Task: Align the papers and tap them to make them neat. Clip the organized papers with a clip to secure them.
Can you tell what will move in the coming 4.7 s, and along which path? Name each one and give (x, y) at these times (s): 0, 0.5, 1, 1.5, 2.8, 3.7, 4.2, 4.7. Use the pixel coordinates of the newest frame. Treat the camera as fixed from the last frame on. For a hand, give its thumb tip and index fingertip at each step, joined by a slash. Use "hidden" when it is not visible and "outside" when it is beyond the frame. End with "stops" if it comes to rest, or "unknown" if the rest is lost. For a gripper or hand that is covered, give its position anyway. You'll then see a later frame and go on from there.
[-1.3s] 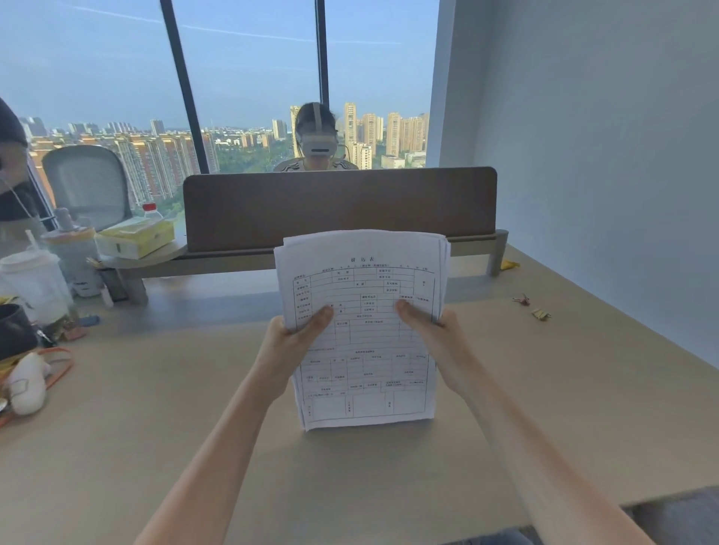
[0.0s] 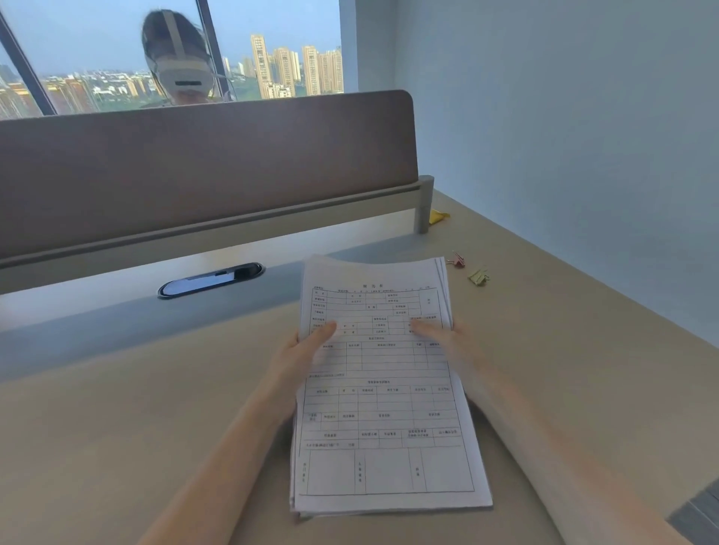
stack of printed paper forms: (384, 380) (389, 386) (397, 371) (399, 365) (401, 370) (399, 368) (400, 366) (400, 362)
yellow binder clip: (479, 278) (479, 278) (477, 276) (468, 282) (386, 262) (382, 271) stops
left hand: (335, 325)/(346, 325) (339, 323)/(349, 325) (362, 316)/(370, 321) (367, 312)/(377, 317) stops
right hand: (408, 322)/(398, 319) (408, 324)/(400, 324) (481, 274)/(481, 274) (471, 270)/(473, 278) (388, 251)/(387, 251) (386, 244)/(383, 253) (453, 255)/(461, 246) (459, 252)/(452, 261)

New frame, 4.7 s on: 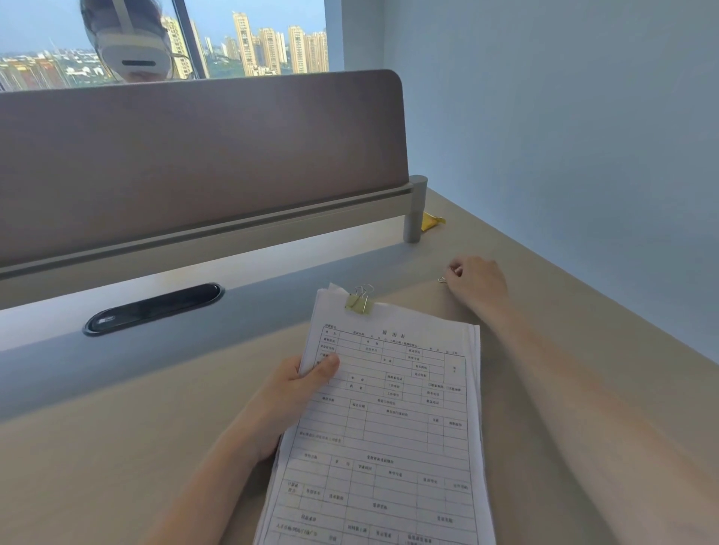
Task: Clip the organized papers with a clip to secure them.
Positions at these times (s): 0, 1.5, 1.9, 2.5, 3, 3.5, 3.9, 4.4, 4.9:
stack of printed paper forms: (384, 427) (385, 437) (384, 435) (385, 436) (383, 441) (381, 429) (401, 409) (458, 371) (469, 343)
yellow binder clip: (359, 302) (360, 303) (361, 303) (363, 302) (369, 305) (359, 297) (347, 282) (391, 268) (406, 270)
pink binder clip: (453, 273) (446, 315) (428, 313) (429, 311) (441, 322) (436, 314) (429, 286) (458, 258) (457, 258)
left hand: (336, 359)/(353, 368) (339, 363)/(354, 370) (339, 360)/(354, 369) (337, 360)/(353, 368) (340, 364)/(355, 371) (334, 357)/(350, 364) (337, 343)/(355, 351) (378, 316)/(388, 330) (401, 296)/(391, 306)
right hand: (456, 269)/(447, 278) (438, 304)/(431, 303) (433, 306)/(425, 302) (433, 304)/(429, 303) (443, 312)/(436, 312) (433, 313)/(424, 295) (443, 320)/(442, 319) (493, 293)/(479, 293) (495, 273)/(492, 278)

